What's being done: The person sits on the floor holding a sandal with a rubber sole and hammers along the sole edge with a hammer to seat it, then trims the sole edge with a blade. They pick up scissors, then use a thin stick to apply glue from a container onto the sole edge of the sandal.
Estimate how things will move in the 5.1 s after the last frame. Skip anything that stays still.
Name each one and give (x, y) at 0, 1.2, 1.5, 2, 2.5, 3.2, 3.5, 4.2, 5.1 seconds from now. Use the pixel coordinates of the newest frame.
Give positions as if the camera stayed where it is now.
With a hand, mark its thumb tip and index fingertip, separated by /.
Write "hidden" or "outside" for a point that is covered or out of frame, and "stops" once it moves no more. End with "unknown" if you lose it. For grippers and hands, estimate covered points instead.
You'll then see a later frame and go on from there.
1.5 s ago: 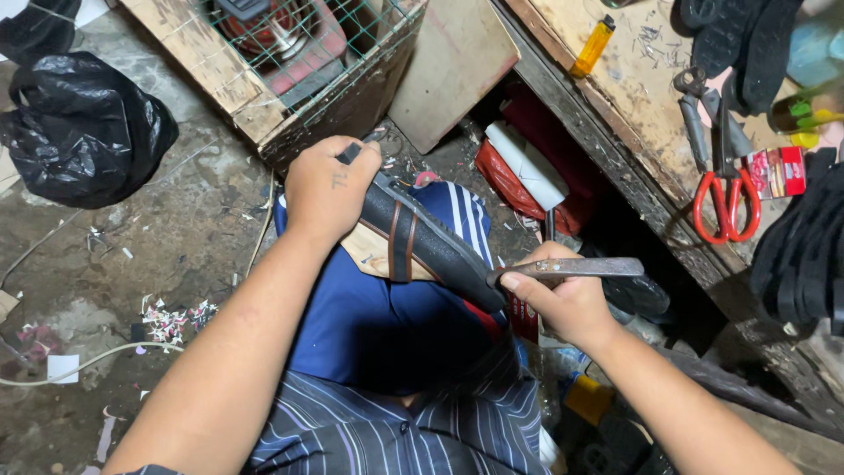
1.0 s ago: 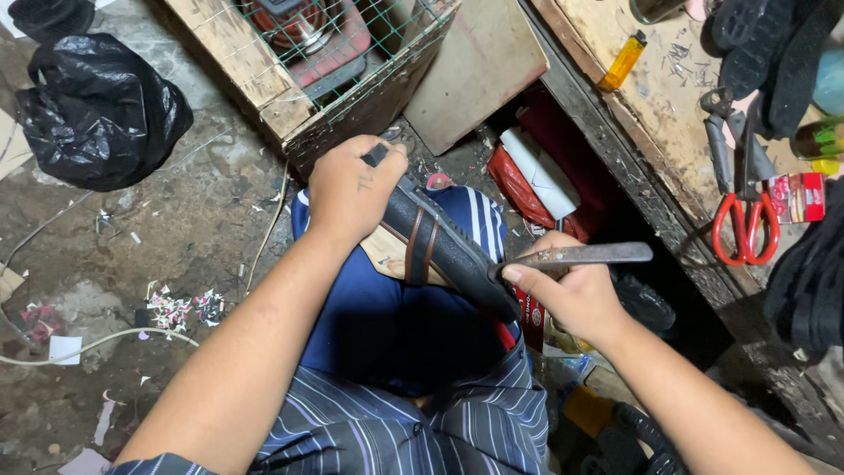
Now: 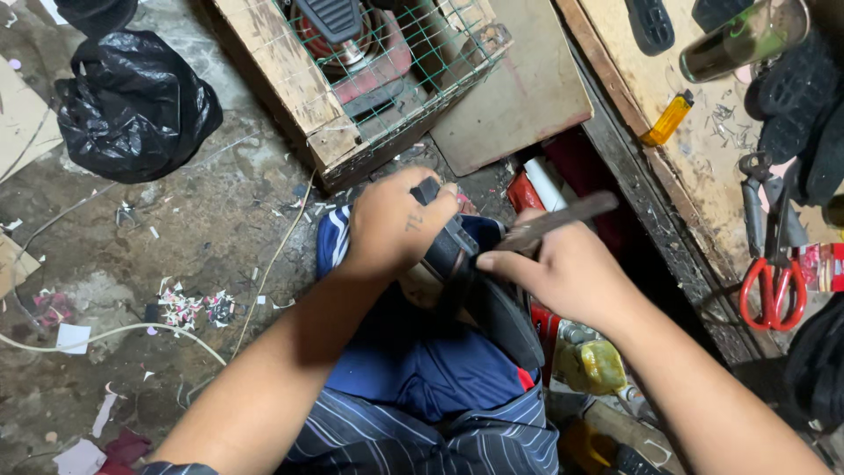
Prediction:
black shoe with brown strap and rubber sole on a wooden last: (472, 284) (548, 314) (521, 363) (501, 339) (499, 320) (489, 327) (503, 319) (413, 294) (476, 336)
cobbler's hammer with wooden handle: (543, 227) hidden hidden hidden hidden outside outside (520, 382) outside
left hand: (453, 193)/(437, 183) (469, 351)/(471, 312) (509, 386)/(495, 251) (474, 366)/(474, 273) (470, 400)/(479, 295) (441, 431)/(461, 343) (424, 419)/(449, 323) (468, 334)/(446, 238) (514, 373)/(523, 306)
right hand: (480, 268)/(515, 262) (566, 393)/(542, 315) (556, 412)/(523, 320) (518, 395)/(500, 323) (497, 375)/(490, 318) (560, 337)/(574, 257) (567, 336)/(605, 256) (499, 384)/(531, 354) (524, 378)/(558, 377)

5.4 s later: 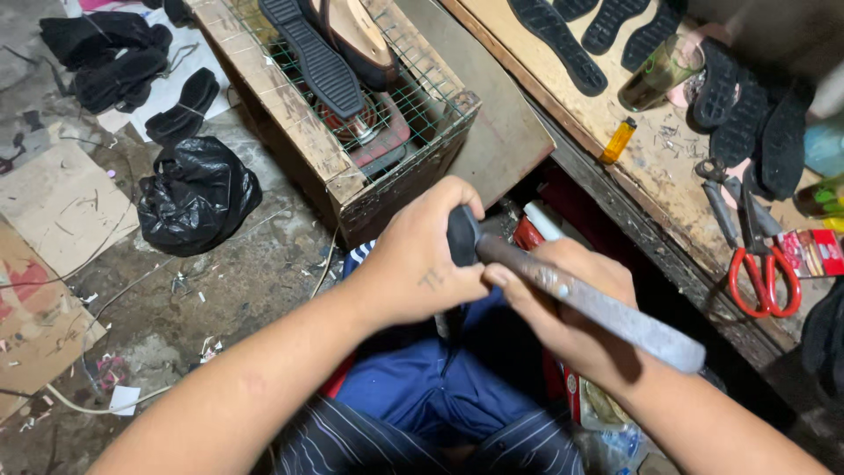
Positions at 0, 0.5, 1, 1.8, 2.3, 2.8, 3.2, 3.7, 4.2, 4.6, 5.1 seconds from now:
black shoe with brown strap and rubber sole on a wooden last: (459, 251) (461, 247) (409, 288) (381, 320) (387, 339) (395, 323) (376, 302) (423, 319) (496, 278) (462, 292) (441, 268)
cobbler's hammer with wooden handle: (567, 290) (527, 322) (555, 293) (498, 314) (468, 308) (461, 295) (519, 325) (534, 340) (553, 359) stops
left hand: (497, 277)/(473, 212) (495, 287)/(464, 206) (309, 176)/(306, 178) (406, 233)/(393, 210) (408, 252)/(400, 240) (411, 246)/(390, 227) (344, 210)/(323, 191) (366, 193)/(354, 172) (490, 333)/(467, 269) (464, 297)/(457, 282) (452, 281)/(429, 270)
right hand: (493, 287)/(520, 287) (485, 305)/(522, 301) (556, 277)/(521, 275) (470, 339)/(479, 334) (441, 341)/(453, 338) (432, 334)/(450, 327) (531, 350)/(534, 304) (534, 467)/(506, 340) (461, 441)/(474, 336) (506, 385)/(475, 366) (496, 359)/(469, 323)

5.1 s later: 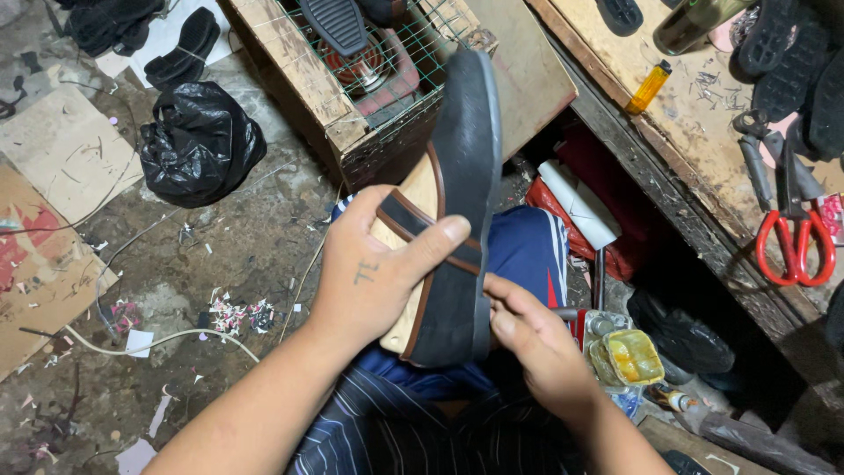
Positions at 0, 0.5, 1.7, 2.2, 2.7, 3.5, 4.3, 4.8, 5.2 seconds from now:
black shoe with brown strap and rubber sole on a wooden last: (446, 218) (433, 220) (499, 196) (442, 222) (459, 239) (445, 265) (424, 259) (414, 243) (387, 293)
cobbler's hammer with wooden handle: (561, 315) (561, 315) (543, 326) (626, 317) (606, 341) (574, 368) (594, 322) (564, 317) (562, 316)
left hand: (456, 228)/(431, 217) (415, 197)/(421, 210) (526, 225)/(496, 141) (465, 275)/(459, 172) (474, 294)/(477, 197) (466, 304)/(451, 218) (444, 308)/(445, 215) (434, 287)/(432, 198) (396, 268)/(417, 209)
right hand: (499, 315)/(473, 278) (477, 359)/(482, 270) (549, 319)/(566, 299) (579, 340)/(614, 305) (538, 320)/(576, 312) (546, 352)/(544, 321) (507, 314)/(557, 313) (501, 300)/(556, 303) (484, 313)/(522, 318)

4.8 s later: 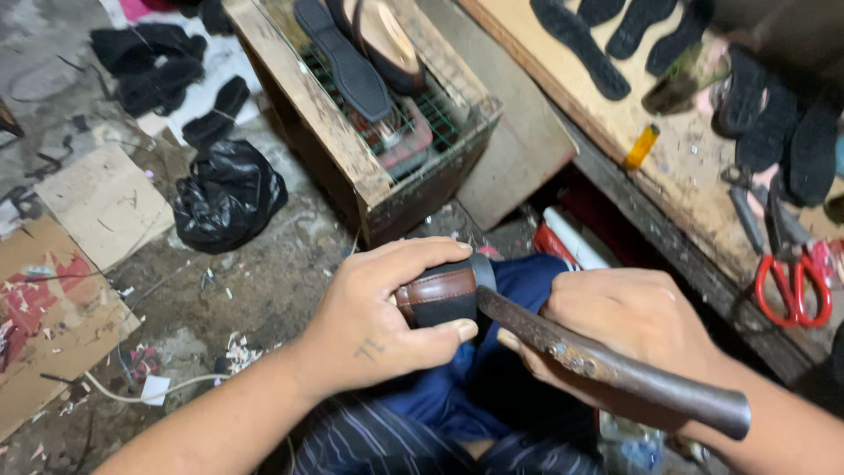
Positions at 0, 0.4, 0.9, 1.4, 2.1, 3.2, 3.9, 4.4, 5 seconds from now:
black shoe with brown strap and rubber sole on a wooden last: (446, 293) (420, 337) (453, 365) (487, 381) (442, 357) (436, 330) (436, 329) (433, 333) (446, 279)
cobbler's hammer with wooden handle: (580, 359) (584, 369) (590, 413) (603, 446) (566, 353) (532, 329) (533, 339) (556, 348) (546, 391)
left hand: (464, 332)/(461, 253) (428, 314)/(444, 261) (470, 381)/(501, 316) (502, 406)/(522, 346) (454, 324)/(485, 291) (457, 287)/(477, 275) (455, 282)/(474, 272) (452, 325)/(446, 273) (473, 321)/(450, 228)
right hand: (524, 343)/(573, 345) (509, 355)/(544, 359) (522, 386)/(562, 387) (562, 413)/(570, 396) (507, 345)/(530, 340) (496, 329)/(524, 323) (494, 344)/(515, 336) (545, 360)/(558, 342) (524, 369)/(537, 319)

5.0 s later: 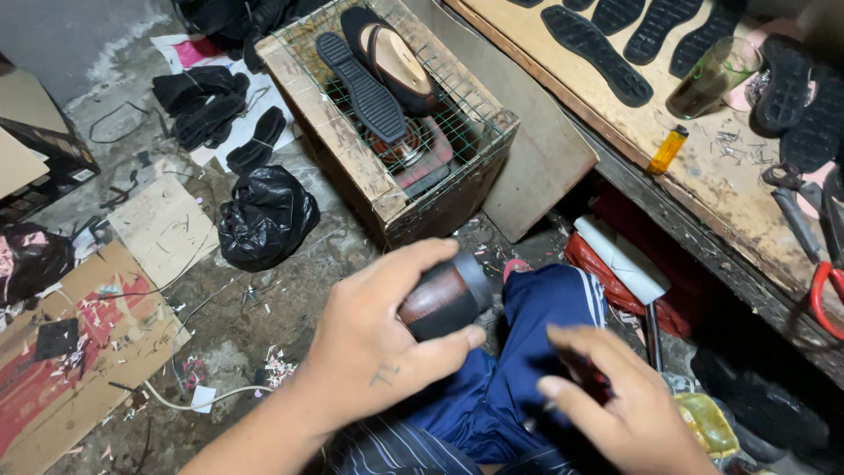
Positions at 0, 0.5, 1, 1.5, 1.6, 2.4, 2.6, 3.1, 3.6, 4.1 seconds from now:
black shoe with brown strap and rubber sole on a wooden last: (446, 297) (533, 254) (523, 261) (482, 293) (478, 294) (438, 287) (411, 283) (445, 273) (502, 289) (488, 295)
cobbler's hammer with wooden handle: (561, 412) (577, 421) stops
left hand: (475, 339)/(448, 246) (522, 271)/(465, 180) (548, 295)/(472, 202) (495, 342)/(498, 259) (492, 341)/(493, 259) (452, 321)/(453, 253) (417, 304)/(421, 250) (455, 296)/(443, 243) (519, 316)/(501, 253) (501, 324)/(486, 259)
right hand: (545, 388)/(559, 335) (641, 247)/(606, 212) (593, 288)/(566, 259) (529, 291)/(522, 277) (527, 292)/(521, 279) (490, 295)/(489, 278) (464, 289)/(465, 277) (497, 275)/(486, 258) (554, 298)/(543, 281) (547, 302)/(529, 289)

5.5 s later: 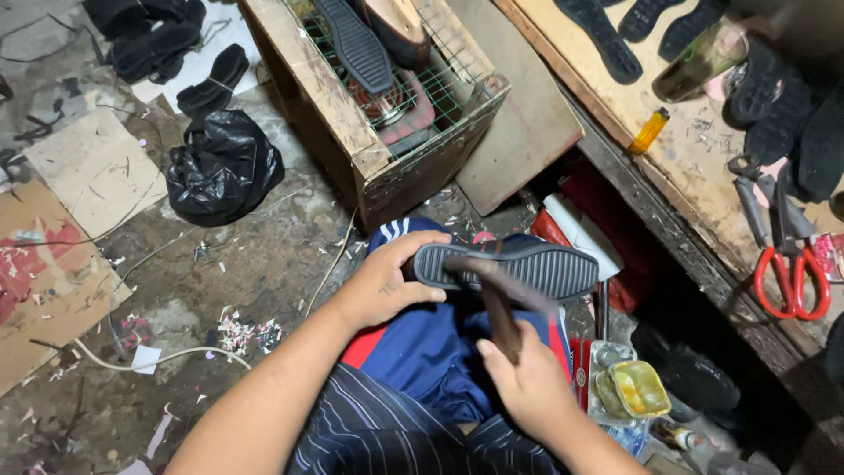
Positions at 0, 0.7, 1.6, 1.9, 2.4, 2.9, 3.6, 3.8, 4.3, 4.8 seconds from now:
black shoe with brown strap and rubber sole on a wooden last: (505, 270) (499, 272) (494, 275) (493, 278) (497, 279) (494, 277) (501, 279) (499, 275) (504, 279) (467, 299)
cobbler's hammer with wooden handle: (498, 303) hidden hidden (597, 327) (747, 374) outside (508, 298) (662, 358) (484, 292) (705, 244)
left hand: (440, 300)/(447, 243) (448, 262)/(446, 239) (486, 308)/(507, 234) (489, 288)/(505, 262) (481, 288)/(499, 264) (478, 291)/(496, 265) (437, 301)/(442, 244) (442, 291)/(448, 237) (443, 296)/(455, 244) (412, 329)/(420, 263)
right hand: (497, 345)/(511, 333) (557, 374)/(570, 370) outside/(809, 474) (571, 401)/(588, 414) (662, 428)/(657, 419) outside (510, 346)/(532, 327) (568, 371)/(580, 338) (494, 343)/(508, 331) (679, 291)/(721, 267)

